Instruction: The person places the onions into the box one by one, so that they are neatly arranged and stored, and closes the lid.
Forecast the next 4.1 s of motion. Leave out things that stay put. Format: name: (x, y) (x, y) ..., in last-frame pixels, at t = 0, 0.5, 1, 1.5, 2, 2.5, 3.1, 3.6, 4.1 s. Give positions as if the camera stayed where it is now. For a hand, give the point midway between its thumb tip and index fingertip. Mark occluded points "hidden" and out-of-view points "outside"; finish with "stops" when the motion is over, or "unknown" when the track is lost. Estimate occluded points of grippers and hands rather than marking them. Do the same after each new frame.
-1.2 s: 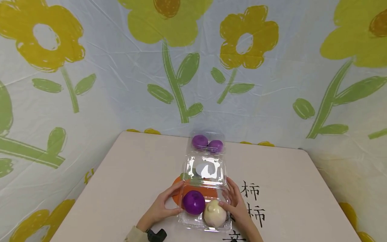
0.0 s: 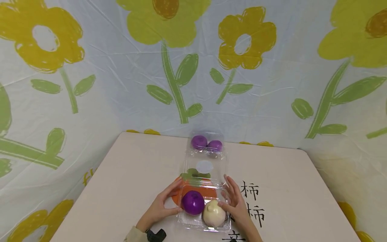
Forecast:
clear plastic clamshell box with a purple and a white onion: (203, 200) (204, 201) (204, 205) (204, 207) stops
left hand: (181, 197) (181, 195) (181, 200) (179, 199) (180, 200) (180, 201) (180, 201) (178, 214) (178, 224)
right hand: (225, 191) (226, 193) (224, 198) (224, 199) (225, 200) (228, 201) (229, 201) (230, 218) (228, 230)

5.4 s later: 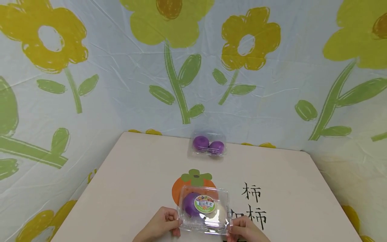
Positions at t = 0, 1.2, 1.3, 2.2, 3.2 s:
clear plastic clamshell box with a purple and a white onion: (204, 210) (205, 208) (205, 205) (208, 185) (208, 176)
left hand: (180, 228) (186, 210) (187, 208) (192, 186) (191, 177)
right hand: (229, 234) (224, 213) (225, 211) (225, 188) (226, 180)

